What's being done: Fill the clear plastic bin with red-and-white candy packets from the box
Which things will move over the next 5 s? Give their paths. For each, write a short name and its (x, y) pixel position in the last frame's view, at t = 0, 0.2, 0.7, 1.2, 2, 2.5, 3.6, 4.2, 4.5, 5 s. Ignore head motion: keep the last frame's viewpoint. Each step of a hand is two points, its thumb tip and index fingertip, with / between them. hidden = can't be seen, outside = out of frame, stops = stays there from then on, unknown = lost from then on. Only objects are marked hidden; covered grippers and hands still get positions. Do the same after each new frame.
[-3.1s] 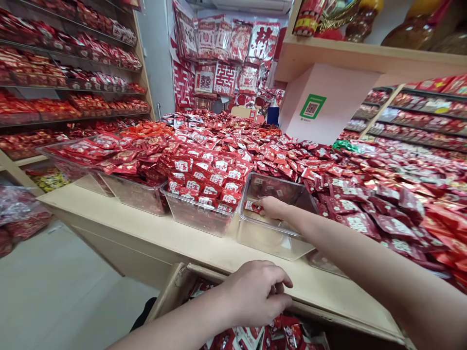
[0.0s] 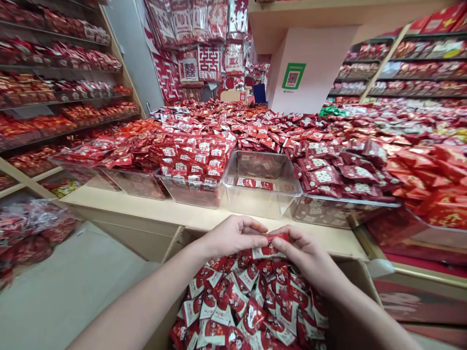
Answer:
red-and-white candy packet: (269, 247) (269, 245) (285, 226) (268, 234) (266, 195) (241, 183) (242, 187) stops
red-and-white candy packet: hidden hidden hidden hidden hidden hidden hidden hidden (262, 260) (258, 216)
left hand: (270, 243)/(271, 233) (270, 236)/(267, 234) (264, 221)/(260, 210) (271, 239)/(264, 206) (257, 220)/(253, 198) (255, 245)/(261, 243) (257, 240)/(266, 239) (259, 242)/(268, 239) (264, 246)/(267, 218) (254, 214)/(251, 202)
right hand: (275, 241)/(270, 241) (278, 234)/(276, 242) (286, 234)/(291, 223) (280, 239)/(282, 216) (275, 191)/(276, 190) (246, 188)/(244, 188) unknown

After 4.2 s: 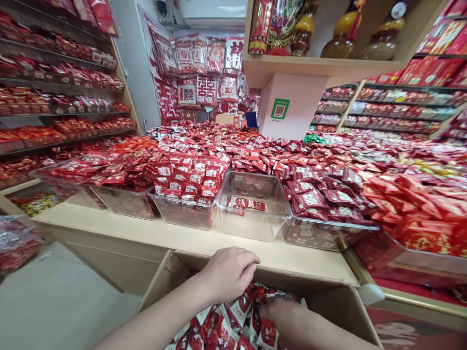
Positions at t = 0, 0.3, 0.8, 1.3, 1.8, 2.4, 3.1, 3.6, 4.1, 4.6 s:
red-and-white candy packet: hidden (259, 288) (253, 240) (250, 242) (258, 249) (255, 207) (238, 205) (257, 211) stops
left hand: (255, 267)/(264, 264) (261, 273)/(262, 242) (250, 237)/(246, 224) (251, 241)/(242, 217) (261, 259)/(254, 231) (242, 257)/(250, 252) (242, 255)/(251, 252) (242, 253)/(250, 251) (244, 252)/(251, 251) (246, 249)/(251, 247)
right hand: (284, 340)/(267, 325) (263, 306)/(258, 286) (264, 236)/(257, 239) (264, 264)/(255, 247) (263, 252)/(265, 242) (254, 209)/(253, 208) (239, 210)/(234, 207) (239, 199)/(237, 195) unknown

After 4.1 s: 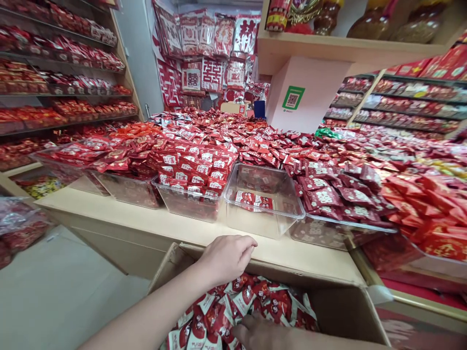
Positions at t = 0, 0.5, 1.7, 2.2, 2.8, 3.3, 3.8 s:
red-and-white candy packet: hidden hidden (274, 233) (247, 212) (239, 212) (243, 214) (243, 214)
left hand: (253, 248)/(259, 247) (256, 246)/(260, 244) (257, 236)/(254, 222) (254, 243)/(254, 232) (253, 244)/(255, 232) (244, 237)/(250, 223) (257, 240)/(247, 205)

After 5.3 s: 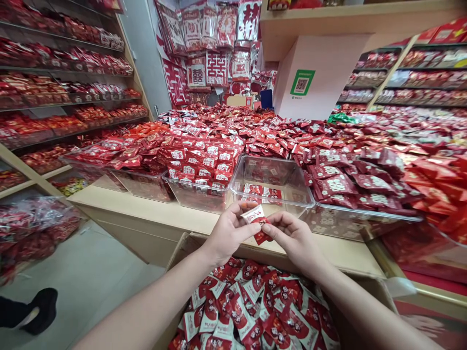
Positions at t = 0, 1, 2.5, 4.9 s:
red-and-white candy packet: (257, 223) (256, 190) hidden hidden
left hand: (261, 222)/(258, 206) (259, 237)/(260, 241) (269, 263)/(253, 253) (294, 297)/(287, 285)
right hand: (264, 229)/(266, 225) (260, 198)/(257, 199) (272, 310)/(262, 309) (298, 296)/(296, 283)

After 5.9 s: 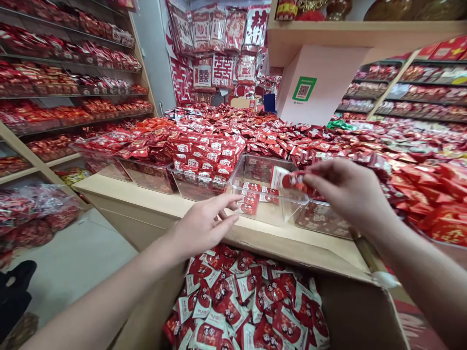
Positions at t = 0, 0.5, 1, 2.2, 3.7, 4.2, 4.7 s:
red-and-white candy packet: (287, 180) (265, 204) hidden (273, 207) (273, 207) (273, 207) hidden
red-and-white candy packet: hidden hidden hidden hidden (377, 278) (365, 258) (354, 238)
cardboard box of candy packets: (259, 297) (249, 273) (244, 267) (277, 331) (268, 333) (265, 299) (262, 283)
left hand: (236, 220)/(243, 201) (223, 221)/(229, 222) (222, 220)/(228, 221) (234, 265)/(247, 254) (219, 235)/(214, 237) (205, 245)/(208, 230) (284, 236)/(285, 206)
right hand: (301, 183)/(303, 179) (271, 196)/(272, 198) unknown

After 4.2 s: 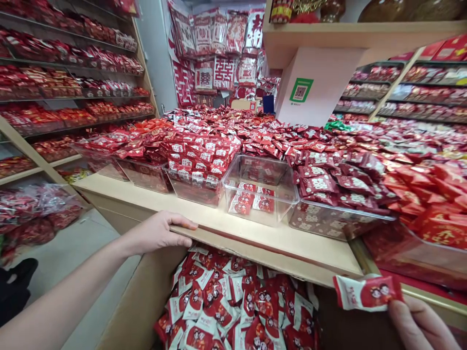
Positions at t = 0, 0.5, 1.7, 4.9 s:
red-and-white candy packet: (351, 257) (339, 237) (237, 206) (253, 216)
cardboard box of candy packets: (252, 297) (247, 280) (247, 280) (195, 263)
left hand: (192, 243)/(199, 228) (265, 233)/(270, 205) (243, 196)/(248, 176) (236, 285)/(232, 293)

